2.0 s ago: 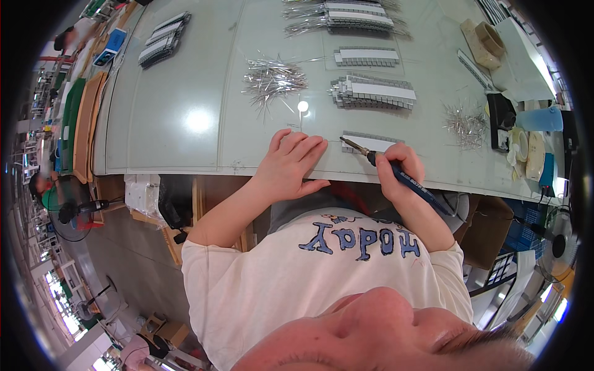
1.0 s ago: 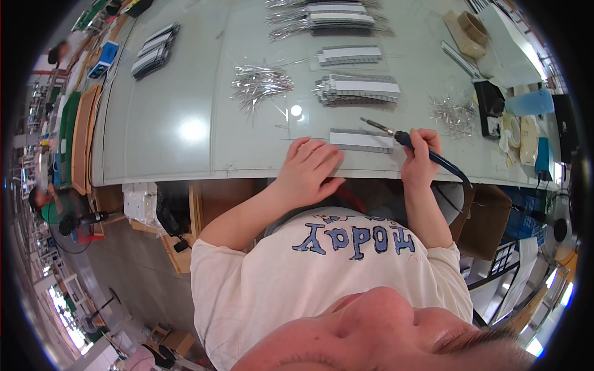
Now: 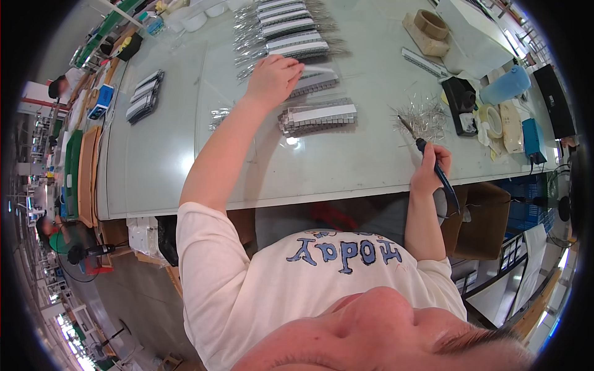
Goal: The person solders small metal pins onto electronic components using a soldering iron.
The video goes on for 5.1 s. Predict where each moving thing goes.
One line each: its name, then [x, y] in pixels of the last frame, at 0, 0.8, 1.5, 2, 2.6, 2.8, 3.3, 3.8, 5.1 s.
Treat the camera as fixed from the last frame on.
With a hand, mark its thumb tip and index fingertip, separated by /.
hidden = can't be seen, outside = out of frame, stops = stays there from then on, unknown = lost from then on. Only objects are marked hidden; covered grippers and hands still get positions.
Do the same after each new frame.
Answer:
blue soldering iron: [430, 158] [429, 153] [428, 153] [432, 153] [408, 172] [362, 196] [351, 194] [349, 195] [411, 195]
grey and white component strip: hidden [326, 109] [323, 105] [335, 167] stops
left hand: [299, 77]/[304, 67] [314, 129]/[312, 106] [313, 123]/[309, 98] [298, 176]/[278, 148] [284, 196]/[266, 166] [288, 209]/[275, 176] [294, 213]/[289, 181] [295, 213]/[291, 181] unknown
right hand: [429, 146]/[432, 148] [428, 141]/[431, 145] [428, 140]/[430, 144] [434, 140]/[435, 145] [402, 160]/[407, 163] [354, 184]/[361, 185] [338, 186]/[347, 187] [336, 185]/[344, 186] [399, 177]/[408, 184]

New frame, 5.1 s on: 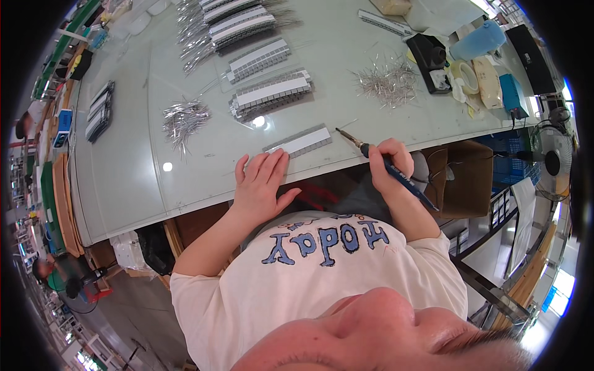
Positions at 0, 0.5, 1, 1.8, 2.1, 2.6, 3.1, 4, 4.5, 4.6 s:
blue soldering iron: [385, 164] [383, 161] [383, 162] [396, 141] [397, 142] [399, 140] [397, 138] [438, 108] [401, 101] [404, 103]
grey and white component strip: [299, 143] [299, 143] [299, 143] [299, 145] [299, 168] [259, 50] [260, 56] stops
grey and white component strip: hidden hidden hidden hidden hidden hidden [278, 87] [291, 141] stops
right hand: [369, 147]/[381, 152] [367, 145]/[379, 150] [367, 146]/[378, 150] [389, 126]/[395, 128] [393, 128]/[396, 129] [399, 128]/[400, 130] [396, 127]/[399, 128] [446, 101]/[431, 94] [416, 95]/[396, 88] [420, 100]/[400, 91]

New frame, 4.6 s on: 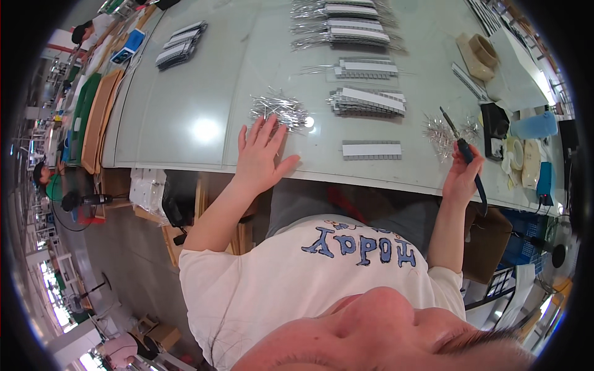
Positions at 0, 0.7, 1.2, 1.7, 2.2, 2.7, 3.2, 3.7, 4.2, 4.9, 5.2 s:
blue soldering iron: [467, 156] [457, 162] [457, 165] [442, 176] [414, 184] [390, 181] [387, 180] [389, 178] [388, 177] [432, 181] [472, 178]
small bunch of metal pins: hidden [284, 98] [295, 131] [297, 137] [293, 130] stops
left hand: [293, 155]/[282, 125] [276, 109]/[283, 99] [287, 136]/[296, 124] [316, 185]/[310, 152] [325, 187]/[317, 155] [335, 187]/[329, 152] [333, 186]/[329, 151] [332, 185]/[330, 152] [320, 184]/[313, 151] [351, 188]/[353, 157] [387, 190]/[394, 157]
right hand: [480, 159]/[467, 145] [470, 162]/[458, 152] [470, 164]/[459, 155] [448, 174]/[444, 165] [411, 180]/[414, 171] [379, 170]/[388, 171] [374, 167]/[384, 170] [376, 165]/[385, 168] [375, 163]/[383, 166] [429, 166]/[434, 170] [476, 168]/[476, 171]

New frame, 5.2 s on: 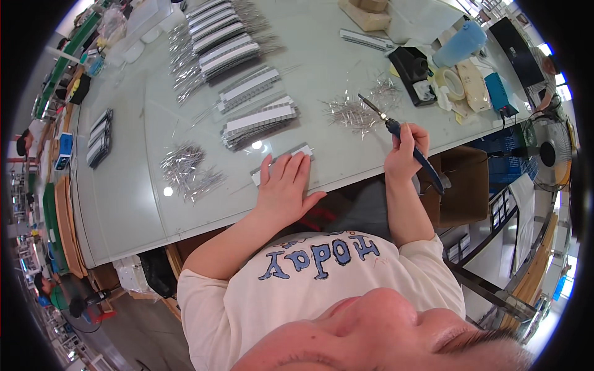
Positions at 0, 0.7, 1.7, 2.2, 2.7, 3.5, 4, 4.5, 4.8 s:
blue soldering iron: [405, 139] [404, 140] [371, 177] [372, 177] [371, 176] [390, 145] [391, 137] stops
grey and white component strip: [283, 163] [283, 163] [283, 163] [283, 163] [283, 163] [282, 167] [289, 203] [250, 79] [256, 80]
left hand: [317, 195]/[307, 162] [354, 173]/[350, 142] [298, 208]/[290, 174] [299, 208]/[291, 174] [298, 208]/[290, 175] [299, 203]/[283, 169] [284, 212]/[291, 199] [245, 80]/[246, 72] [261, 91]/[258, 71]
right hand: [405, 127]/[406, 130] [404, 131]/[408, 130] [356, 166]/[366, 167] [357, 167]/[367, 168] [356, 165]/[365, 167] [399, 133]/[392, 134] [408, 135]/[386, 123] stops

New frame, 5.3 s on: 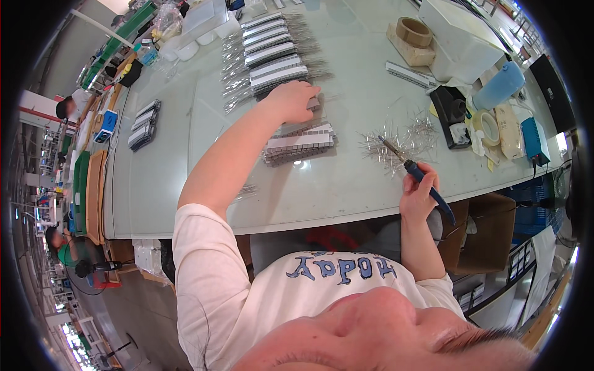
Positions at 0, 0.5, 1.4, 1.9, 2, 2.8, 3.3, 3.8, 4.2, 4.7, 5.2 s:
blue soldering iron: [420, 176] [420, 175] [418, 174] [418, 175] [418, 175] [417, 173] [418, 175] [418, 174] [417, 174] [397, 208] [396, 207]
grey and white component strip: [302, 105] [290, 111] stops
grey and white component strip: hidden hidden [304, 136] [302, 141] [303, 140] [312, 177] [315, 190] stops
left hand: [309, 111]/[317, 89] [266, 128]/[275, 102] [301, 153]/[303, 122] [300, 153]/[303, 126] [298, 154]/[302, 128] [305, 191]/[309, 162] [365, 193]/[361, 163] [365, 188]/[363, 164] [346, 198]/[349, 180] [318, 225]/[320, 198] [321, 225]/[323, 198]
right hand: [432, 175]/[419, 165] [431, 171]/[420, 163] [431, 169]/[417, 164] [428, 169]/[417, 164] [428, 169]/[417, 164] [416, 167]/[419, 162] [424, 172]/[419, 166] [422, 170]/[419, 165] [422, 169]/[420, 166] [386, 194]/[394, 198] [382, 194]/[390, 196]

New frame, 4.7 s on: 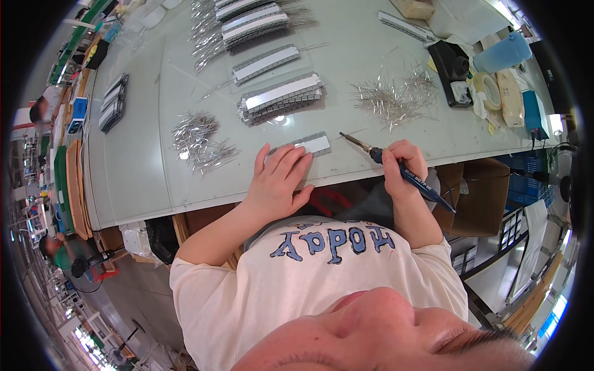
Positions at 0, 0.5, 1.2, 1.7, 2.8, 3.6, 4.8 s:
blue soldering iron: [397, 168] [396, 168] [395, 166] [396, 166] [376, 173] [315, 187] [426, 145]
grey and white component strip: [299, 148] [299, 148] [299, 148] [299, 148] [299, 148] [299, 148] [281, 88]
left hand: [307, 188]/[309, 157] [311, 187]/[312, 157] [310, 188]/[312, 157] [310, 187]/[313, 157] [256, 190]/[235, 167] [274, 199]/[259, 171] [259, 103]/[264, 87]
right hand: [384, 152]/[394, 156] [379, 152]/[389, 155] [379, 150]/[389, 154] [379, 149]/[388, 155] [369, 159]/[374, 163] [297, 173]/[306, 175] [432, 134]/[433, 138]

